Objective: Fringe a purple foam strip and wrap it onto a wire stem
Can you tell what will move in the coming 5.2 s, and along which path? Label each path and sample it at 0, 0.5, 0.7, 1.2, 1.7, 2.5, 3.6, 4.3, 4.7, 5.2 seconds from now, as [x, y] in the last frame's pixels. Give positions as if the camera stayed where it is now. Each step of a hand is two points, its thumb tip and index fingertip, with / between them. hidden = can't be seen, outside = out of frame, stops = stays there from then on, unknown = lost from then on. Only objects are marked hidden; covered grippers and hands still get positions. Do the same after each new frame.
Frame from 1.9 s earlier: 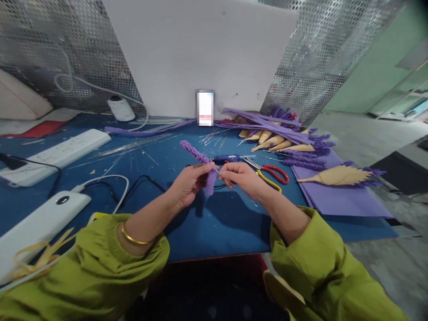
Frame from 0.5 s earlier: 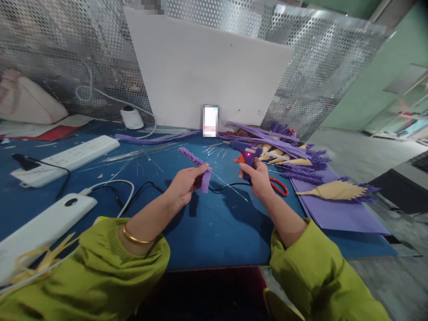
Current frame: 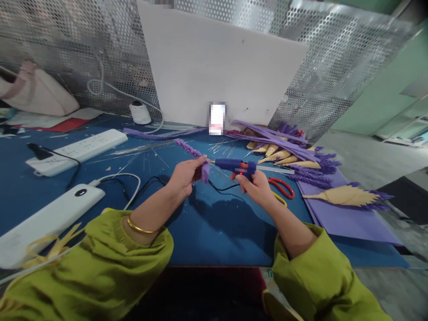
blue hot glue gun: [238, 167] [235, 169] [234, 169] [234, 169] [234, 168] [235, 169] [233, 171] [232, 173] [233, 172] [250, 162]
left hand: [210, 156]/[207, 160] [211, 157]/[209, 162] [211, 157]/[209, 162] [211, 157]/[209, 162] [211, 157]/[210, 162] [211, 158]/[209, 162] [211, 157]/[209, 161] [209, 156]/[208, 160] [202, 152]/[201, 156] [208, 155]/[207, 160]
right hand: [234, 175]/[232, 179] [231, 177]/[235, 180] [231, 177]/[234, 178] [231, 176]/[240, 184] [232, 177]/[241, 185] [231, 177]/[242, 184] [231, 179]/[242, 187] [229, 182]/[234, 182] [233, 180]/[236, 185] [242, 164]/[243, 169]

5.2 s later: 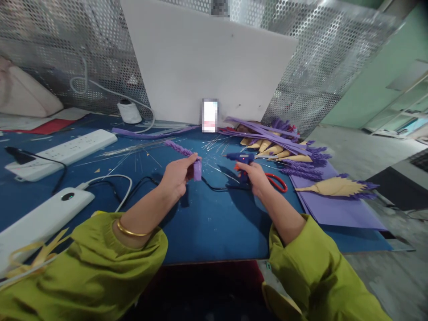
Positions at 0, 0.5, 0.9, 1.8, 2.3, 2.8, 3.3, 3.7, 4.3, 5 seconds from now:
purple foam lavender sprig on wire stem: [184, 152] [211, 166] [219, 167] [223, 171] [223, 172] [222, 172] [221, 170] [225, 167] [229, 169] [225, 170]
blue hot glue gun: [243, 159] [230, 166] [233, 164] stops
left hand: [200, 153]/[200, 158] [226, 175]/[224, 179] [229, 182]/[228, 186] [230, 194]/[232, 194] [230, 194]/[229, 196] [230, 194]/[228, 196] [232, 187]/[232, 189] [233, 190]/[232, 191] [229, 194]/[229, 195] [229, 192]/[228, 194]
right hand: [235, 161]/[236, 166] [230, 167]/[226, 168] [224, 178]/[223, 177] [226, 187]/[224, 184] [221, 187]/[228, 186] [219, 185]/[230, 184] [226, 179]/[224, 178] [229, 184]/[226, 178] [231, 187]/[229, 184] [221, 185]/[230, 182]

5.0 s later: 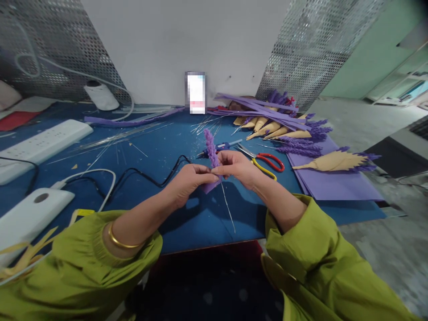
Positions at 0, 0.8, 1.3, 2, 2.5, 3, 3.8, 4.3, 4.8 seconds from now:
purple foam lavender sprig on wire stem: [213, 154] [211, 149] [217, 149] [214, 150] [214, 153] [213, 153] [191, 140] [190, 140] [188, 143]
left hand: [220, 178]/[219, 180] [220, 167]/[221, 169] [219, 175]/[220, 176] [220, 177]/[220, 178] [221, 178]/[220, 179] [221, 177]/[222, 178] [207, 158]/[209, 157] [206, 152]/[211, 156] [208, 153]/[211, 157]
right hand: [209, 171]/[220, 168] [216, 162]/[213, 155] [218, 164]/[215, 161] [212, 171]/[217, 167] [208, 170]/[220, 167] [209, 170]/[219, 167] [207, 168]/[211, 172] stops

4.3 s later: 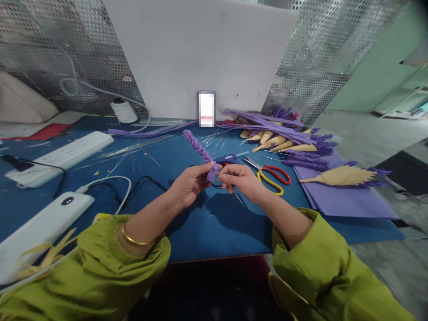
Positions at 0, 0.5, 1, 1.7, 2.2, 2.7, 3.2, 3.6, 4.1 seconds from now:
purple foam lavender sprig on wire stem: [202, 152] [200, 154] [199, 157] [187, 150] [187, 150] [180, 147] stops
blue hot glue gun: [229, 159] [229, 159] [230, 160] [241, 142] [240, 145] [234, 155] [228, 163] stops
left hand: [216, 163]/[220, 166] [218, 164]/[220, 168] [218, 165]/[218, 168] [208, 156]/[207, 159] [207, 156]/[206, 159] [201, 151]/[201, 154] stops
right hand: [218, 177]/[220, 181] [218, 177]/[219, 182] [232, 165]/[241, 171] [234, 158]/[235, 152] [239, 155]/[234, 153] [234, 160]/[228, 167] [224, 170]/[228, 173] stops

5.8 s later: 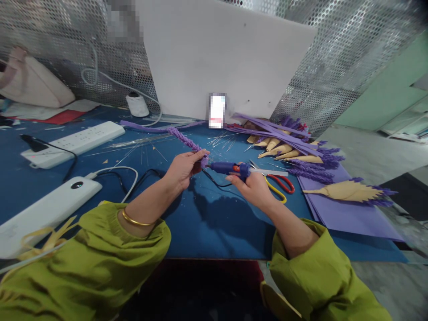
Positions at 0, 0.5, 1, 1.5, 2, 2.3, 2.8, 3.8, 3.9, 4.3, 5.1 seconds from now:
purple foam lavender sprig on wire stem: [189, 144] [188, 144] [185, 143] [183, 142] [189, 146] [203, 151] [224, 164] [231, 165] [232, 164] stops
blue hot glue gun: [232, 169] [232, 169] [235, 168] [235, 168] [245, 161] [236, 163] [240, 162] stops
left hand: [210, 151]/[208, 154] [209, 151]/[207, 153] [207, 149]/[205, 152] [206, 149]/[203, 151] [210, 151]/[208, 154] [222, 160]/[221, 164] [239, 184]/[235, 189] [235, 190]/[236, 195] [235, 191]/[236, 194] [234, 189]/[236, 191] [232, 188]/[233, 192]
right hand: [227, 175]/[232, 178] [227, 175]/[231, 177] [229, 174]/[232, 177] [229, 174]/[232, 179] [239, 163]/[239, 166] [240, 167]/[242, 166] [228, 178]/[227, 178] [233, 180]/[228, 178] [232, 180]/[230, 178] [228, 179]/[235, 180] [224, 177]/[234, 179]

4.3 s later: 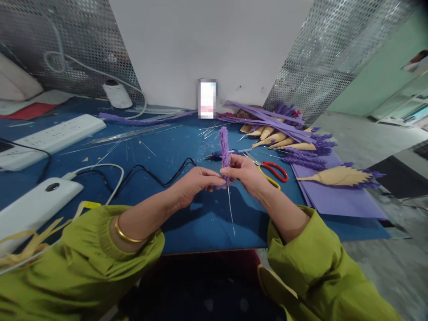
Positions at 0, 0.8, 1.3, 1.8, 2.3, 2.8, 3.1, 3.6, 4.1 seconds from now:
purple foam lavender sprig on wire stem: [225, 155] [223, 153] [228, 152] [228, 153] [225, 153] [223, 153] [218, 151] [227, 150] [227, 151]

